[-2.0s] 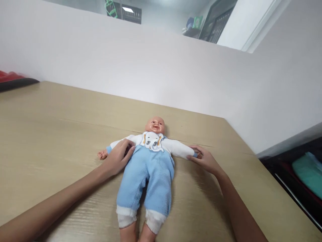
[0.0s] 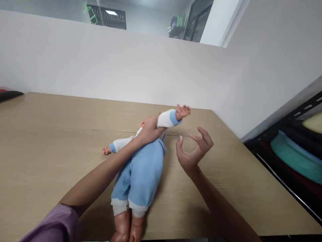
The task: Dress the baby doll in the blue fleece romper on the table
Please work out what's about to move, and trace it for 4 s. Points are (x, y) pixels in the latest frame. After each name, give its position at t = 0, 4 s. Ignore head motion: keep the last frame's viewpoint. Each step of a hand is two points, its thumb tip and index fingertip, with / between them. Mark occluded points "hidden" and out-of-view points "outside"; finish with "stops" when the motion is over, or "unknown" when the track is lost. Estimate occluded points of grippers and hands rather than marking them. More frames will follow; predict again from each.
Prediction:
baby doll in white clothes: (146, 155) (126, 145)
blue fleece romper: (142, 171) (119, 157)
left hand: (168, 127)/(167, 122) (124, 108)/(127, 111)
right hand: (180, 138)/(185, 134) (154, 148)/(155, 145)

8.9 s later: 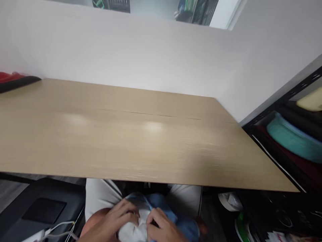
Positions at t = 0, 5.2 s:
left hand: outside/(137, 234) (119, 214)/(121, 202)

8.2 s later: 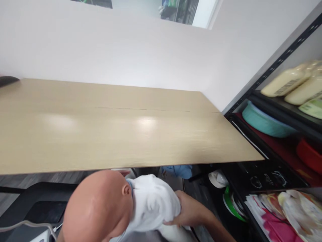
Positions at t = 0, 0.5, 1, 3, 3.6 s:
baby doll in white clothes: hidden (134, 166) (139, 135) (146, 114) (146, 114)
blue fleece romper: (177, 171) (177, 171) (177, 171) (180, 173) (170, 189)

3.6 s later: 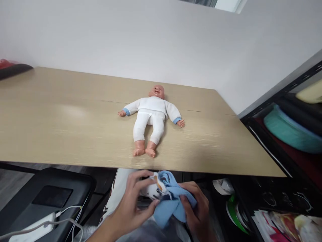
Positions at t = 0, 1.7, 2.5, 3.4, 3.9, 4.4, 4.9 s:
blue fleece romper: (170, 199) (167, 166) (157, 168) (149, 169) (142, 162) (143, 163) (144, 156)
left hand: (156, 201)/(157, 183) (172, 177)/(166, 161) (148, 164)/(152, 149) (137, 160)/(147, 154) (129, 154)/(132, 145) (129, 158)/(135, 149) (132, 148)/(136, 138)
right hand: (184, 195)/(179, 188) (171, 170)/(166, 164) (163, 154)/(157, 150) (151, 175)/(141, 155) (138, 158)/(135, 158) (147, 158)/(143, 142) (146, 150)/(142, 142)

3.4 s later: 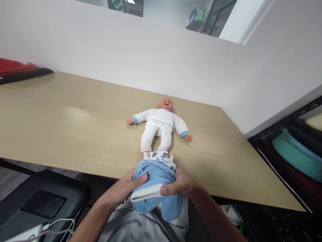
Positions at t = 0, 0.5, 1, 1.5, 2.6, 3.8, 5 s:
blue fleece romper: (156, 184) (147, 176) (147, 177) (150, 168) (157, 164) (164, 163) (173, 174)
left hand: (147, 174)/(155, 168) (137, 166)/(139, 156) (134, 169)/(140, 160) (139, 159)/(143, 149) (143, 139)/(140, 144) (167, 153)/(167, 152) (170, 168)/(161, 167)
right hand: (162, 192)/(149, 168) (145, 171)/(142, 171) (153, 172)/(150, 154) (153, 162)/(150, 154) (166, 161)/(161, 153) (172, 162)/(168, 162) (179, 172)/(177, 165)

